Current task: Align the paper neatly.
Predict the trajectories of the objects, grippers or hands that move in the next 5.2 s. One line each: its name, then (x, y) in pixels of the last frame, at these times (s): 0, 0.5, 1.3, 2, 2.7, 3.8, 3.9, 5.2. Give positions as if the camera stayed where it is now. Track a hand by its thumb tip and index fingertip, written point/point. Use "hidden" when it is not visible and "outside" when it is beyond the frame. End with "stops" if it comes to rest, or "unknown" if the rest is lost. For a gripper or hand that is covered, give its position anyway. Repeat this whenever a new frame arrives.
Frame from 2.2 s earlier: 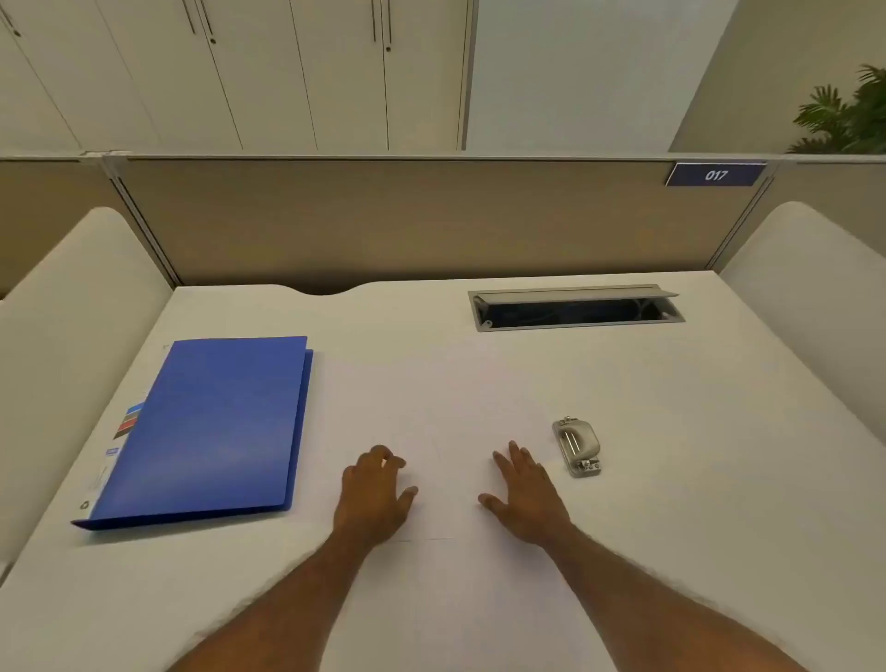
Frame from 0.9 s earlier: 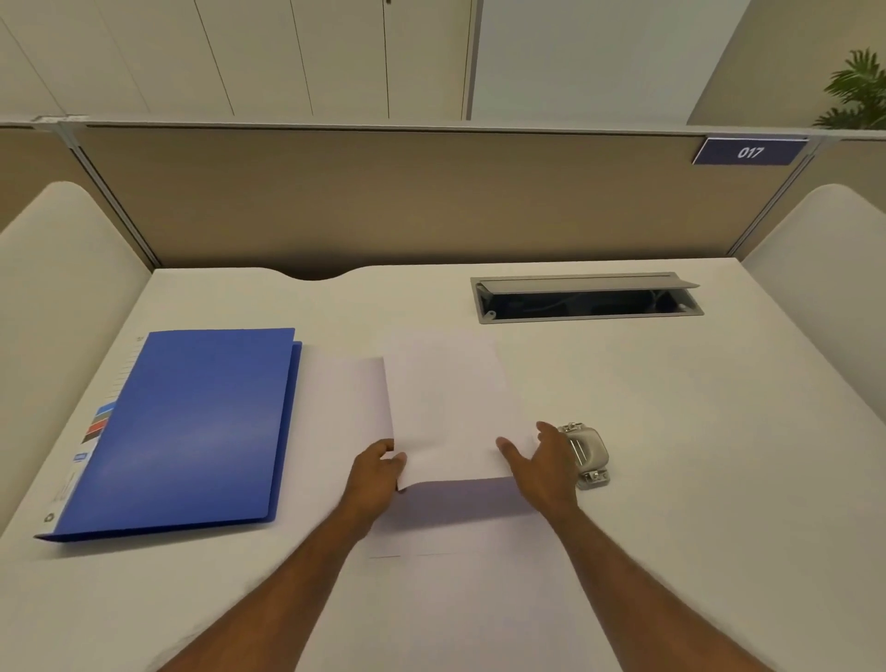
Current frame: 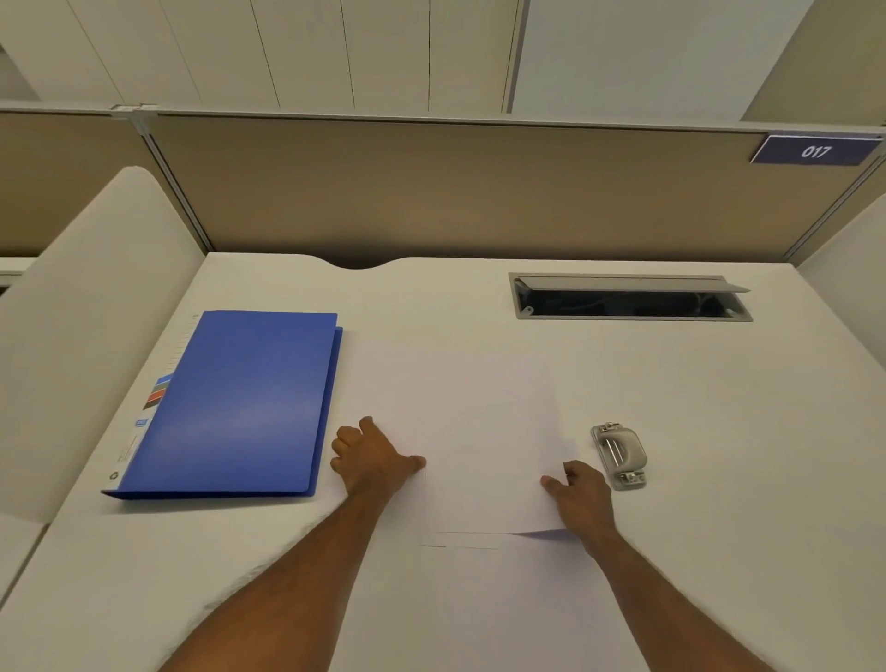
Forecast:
stack of white paper sheets: (464, 443) (464, 438) (453, 441) (444, 439) (436, 433) (458, 446) (460, 446) (443, 451)
left hand: (426, 457)/(366, 425) (407, 437)/(357, 416) (404, 436)/(369, 431) (393, 436)/(371, 418) (375, 431)/(354, 416) (378, 435)/(351, 420) (378, 435)/(351, 420) (393, 431)/(357, 422)
right hand: (545, 479)/(552, 482) (533, 475)/(554, 467) (504, 482)/(540, 457) (514, 452)/(523, 454) (539, 481)/(555, 477) (602, 442)/(603, 436) (632, 405)/(630, 403) (512, 446)/(540, 435)

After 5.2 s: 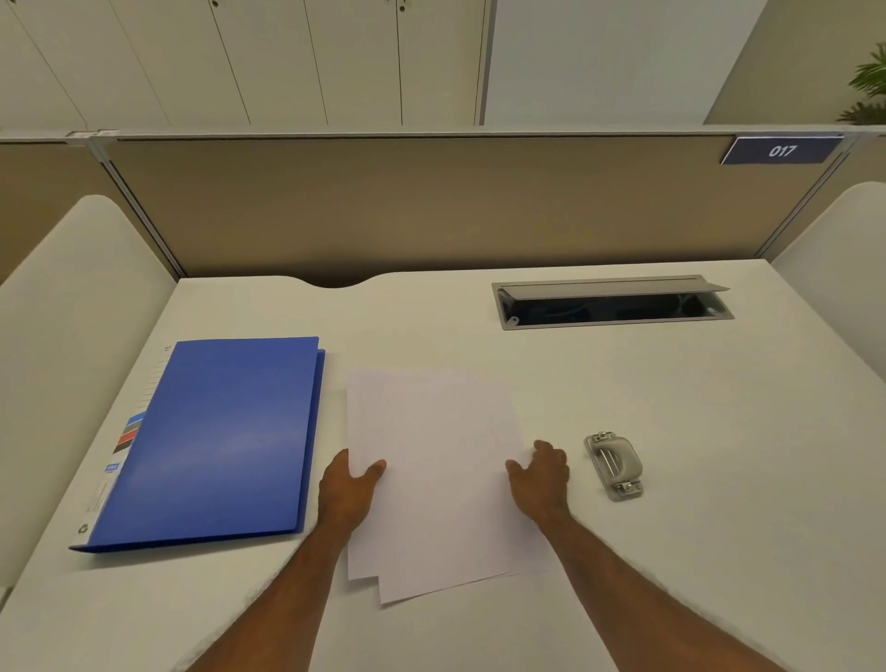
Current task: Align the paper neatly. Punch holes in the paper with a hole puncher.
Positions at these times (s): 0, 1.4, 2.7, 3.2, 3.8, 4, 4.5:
stack of white paper sheets: (436, 474) (502, 400) (524, 500) (538, 488) (550, 489) (553, 487) (558, 487)
left hand: (383, 458)/(345, 450) (449, 391)/(440, 367) (480, 486)/(467, 470) (497, 478)/(482, 463) (511, 472)/(499, 460) (514, 469)/(500, 458) (518, 470)/(507, 456)
right hand: (507, 464)/(534, 449) (564, 381)/(561, 371) (601, 517)/(592, 513) (622, 518)/(619, 510) (649, 478)/(648, 470) (637, 470)/(632, 458) (630, 459)/(630, 460)

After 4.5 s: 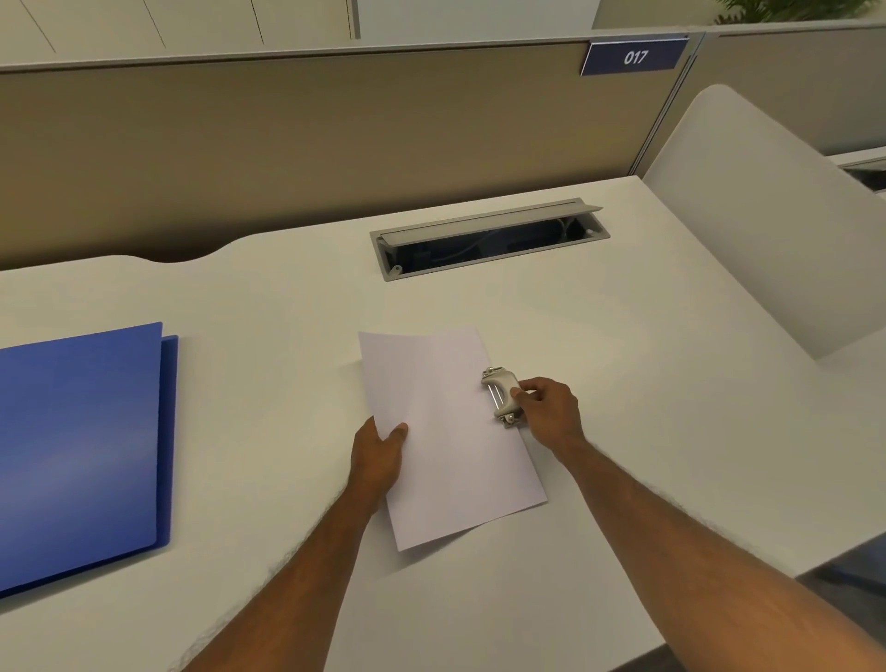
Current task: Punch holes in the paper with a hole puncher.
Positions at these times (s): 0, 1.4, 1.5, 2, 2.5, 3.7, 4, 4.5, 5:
stack of white paper sheets: (446, 432) (445, 426) (444, 426) (443, 427) (444, 426) (393, 454) (385, 453) (380, 453) (358, 425)
grey metal hole puncher: (504, 395) (505, 393) (504, 393) (504, 393) (504, 395) (486, 404) (501, 392) stops
left hand: (402, 424)/(394, 411) (401, 419)/(390, 408) (401, 418)/(390, 408) (398, 420)/(389, 409) (399, 418)/(390, 407) (343, 449)/(335, 435) (333, 447)/(325, 437) (330, 448)/(324, 436) (315, 408)/(318, 405)
right hand: (512, 390)/(514, 391) (507, 398)/(522, 391) (505, 400)/(523, 393) (506, 397)/(539, 398) (505, 396)/(549, 399) (499, 414)/(500, 393) (502, 394)/(519, 386) (470, 422)/(481, 409) (406, 513)/(366, 462)

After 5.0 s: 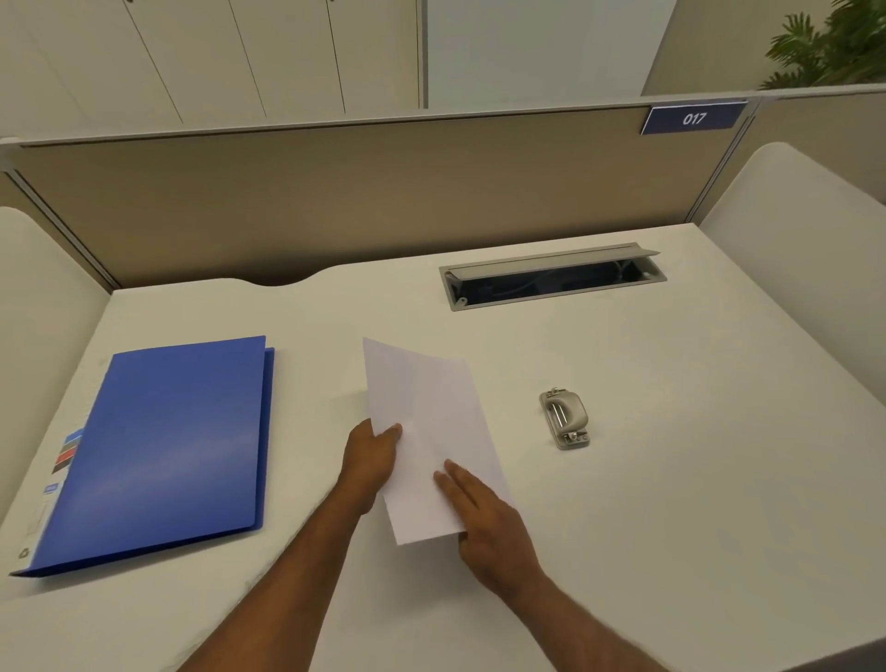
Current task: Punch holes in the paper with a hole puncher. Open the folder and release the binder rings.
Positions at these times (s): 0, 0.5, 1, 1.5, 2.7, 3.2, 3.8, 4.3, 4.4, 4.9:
stack of white paper sheets: (433, 436) (486, 439) (463, 465) stops
blue ring binder folder: (159, 449) (159, 449) (159, 449) (159, 449) (200, 439) (245, 449) (305, 469) (288, 467) (276, 470) (200, 489)
left hand: (398, 417)/(398, 416) (414, 463)/(424, 469) (403, 484)/(403, 488) (398, 487)/(403, 488) (157, 499)/(54, 480) (199, 506)/(96, 484) (278, 573)/(194, 504) (198, 582)/(170, 519) (146, 575)/(153, 530) (26, 627)/(19, 644)
right hand: (475, 521)/(441, 470) (517, 477)/(525, 459) (525, 492)/(555, 489) (514, 503)/(534, 474) (229, 479)/(269, 455) (289, 477)/(301, 464) (362, 500)/(369, 508) (362, 491)/(346, 479) (329, 512)/(335, 479) (305, 541)/(325, 489)

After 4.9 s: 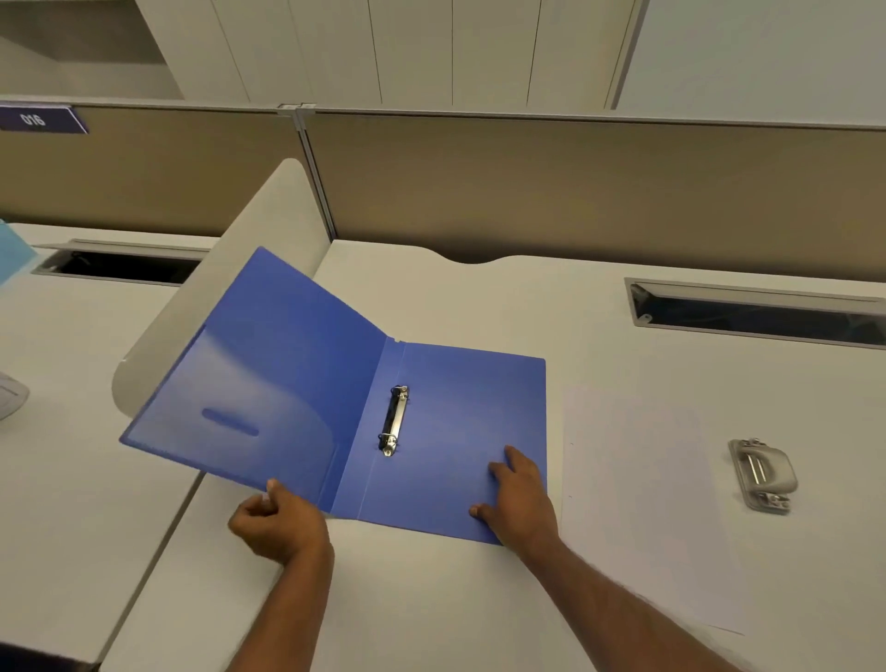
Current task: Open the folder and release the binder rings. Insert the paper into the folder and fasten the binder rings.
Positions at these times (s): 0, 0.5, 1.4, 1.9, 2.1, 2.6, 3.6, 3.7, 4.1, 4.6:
stack of white paper sheets: (641, 499) (641, 499) (641, 499) (641, 499) (641, 499) (641, 499) (646, 494) (646, 493) (664, 410) (710, 406)
left hand: (273, 485)/(267, 495) (371, 427)/(383, 445) (371, 430)/(382, 442) (369, 429)/(382, 442) (370, 426)/(373, 429) (557, 496)/(560, 474) (574, 523)/(572, 484) (573, 524)/(572, 485) (591, 415)/(582, 390) (605, 415)/(607, 421)
right hand: (471, 500)/(491, 460) (469, 500)/(487, 462) (398, 453)/(390, 442) (399, 461)/(395, 439) (425, 436)/(421, 429) (679, 503)/(689, 497) (679, 494)/(686, 488) (697, 507)/(692, 486) (723, 454)/(724, 433) (732, 452)/(738, 440)

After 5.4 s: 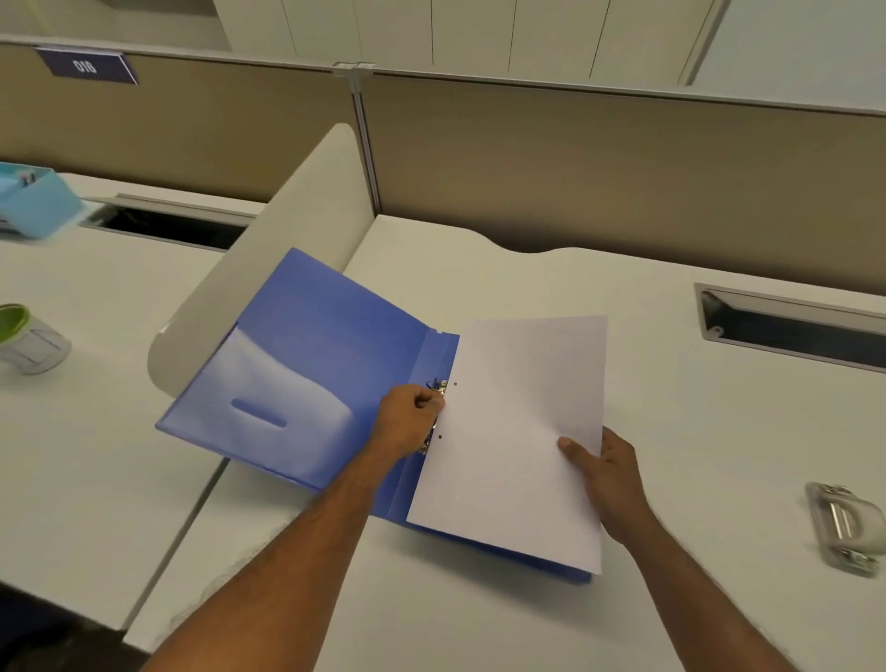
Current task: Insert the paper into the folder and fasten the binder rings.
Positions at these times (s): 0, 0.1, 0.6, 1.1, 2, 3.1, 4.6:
stack of white paper sheets: (519, 436) (504, 430) (498, 422) (503, 422) (509, 435) (499, 426) (499, 431)
left hand: (439, 397)/(439, 413) (427, 392)/(427, 411) (439, 378)/(424, 396) (446, 374)/(428, 393) (445, 378)/(436, 403) (427, 423)/(419, 431) (428, 428)/(419, 432)
right hand: (563, 439)/(566, 422) (548, 430)/(553, 410) (543, 419)/(547, 402) (547, 417)/(555, 403) (554, 430)/(563, 417) (543, 421)/(550, 406) (542, 423)/(546, 406)

